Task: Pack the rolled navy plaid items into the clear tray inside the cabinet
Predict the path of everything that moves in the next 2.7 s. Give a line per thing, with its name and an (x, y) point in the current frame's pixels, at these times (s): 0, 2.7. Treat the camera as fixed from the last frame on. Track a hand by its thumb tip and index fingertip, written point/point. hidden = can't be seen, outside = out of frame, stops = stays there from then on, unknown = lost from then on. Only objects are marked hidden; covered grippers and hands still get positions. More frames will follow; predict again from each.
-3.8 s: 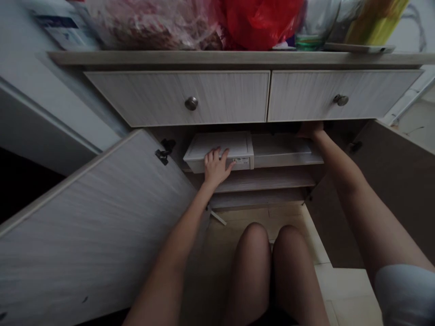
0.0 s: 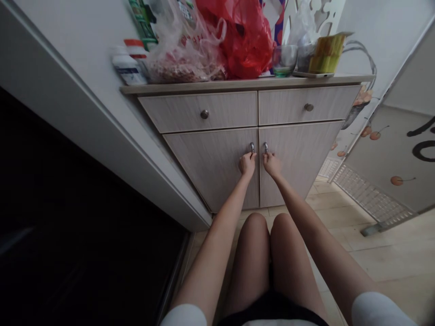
left hand: (255, 154)/(255, 158) (244, 152)/(249, 163)
right hand: (264, 155)/(265, 156) (276, 149)/(272, 161)

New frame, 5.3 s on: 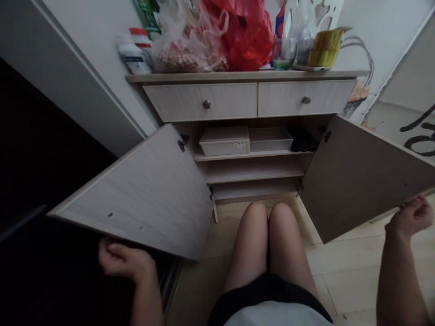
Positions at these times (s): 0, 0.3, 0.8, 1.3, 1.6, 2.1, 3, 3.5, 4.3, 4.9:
clear plastic tray: (271, 140) (271, 140) (271, 138) (268, 138) (268, 137) (269, 153) (268, 183) (269, 185) stops
rolled navy umbrella: hidden hidden hidden hidden hidden hidden (292, 137) (292, 137) (286, 141) (269, 178)
left hand: (158, 215)/(153, 205) (205, 194)/(200, 190) (258, 147)/(258, 143) (249, 145)/(252, 145) (249, 143)/(253, 146) (247, 166)/(248, 167) (242, 194)/(244, 195) (242, 194)/(245, 199) stops
right hand: (420, 201)/(405, 195) (345, 180)/(343, 177) (293, 146)/(291, 143) (285, 141)/(285, 142) (286, 140)/(284, 141) (290, 163)/(290, 166) (291, 198)/(289, 199) (295, 151)/(297, 147) (293, 147)/(296, 143) (285, 182)/(280, 176)

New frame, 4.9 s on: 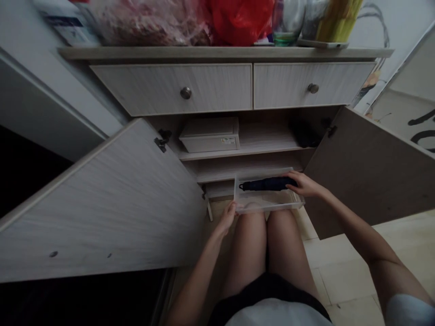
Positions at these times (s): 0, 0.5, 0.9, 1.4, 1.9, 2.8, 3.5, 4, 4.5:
rolled navy plaid umbrella: (301, 133) (301, 133) (301, 133) (295, 132) (287, 138) (265, 195) (266, 189) stops
rolled dark plaid umbrella: (312, 135) (312, 135) (312, 135) (312, 135) (312, 135) (312, 135) (312, 135) (305, 134) (300, 134)
right hand: (286, 185)/(280, 179) (282, 184)/(276, 177) (298, 145)/(300, 140) (299, 143)/(298, 139) (297, 143)/(298, 140) (288, 194)/(278, 188) (285, 174)/(282, 167) unknown

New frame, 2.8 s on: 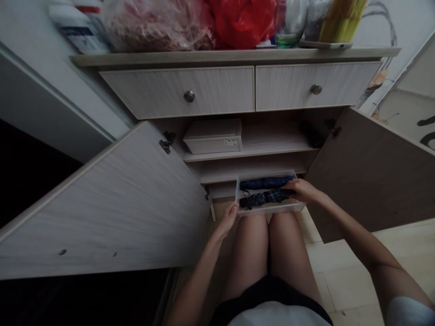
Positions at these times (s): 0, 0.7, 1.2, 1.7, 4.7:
rolled dark plaid umbrella: (313, 135) (313, 135) (307, 135) (303, 136) (274, 200)
right hand: (290, 197)/(280, 190) (287, 176)/(284, 169) unknown

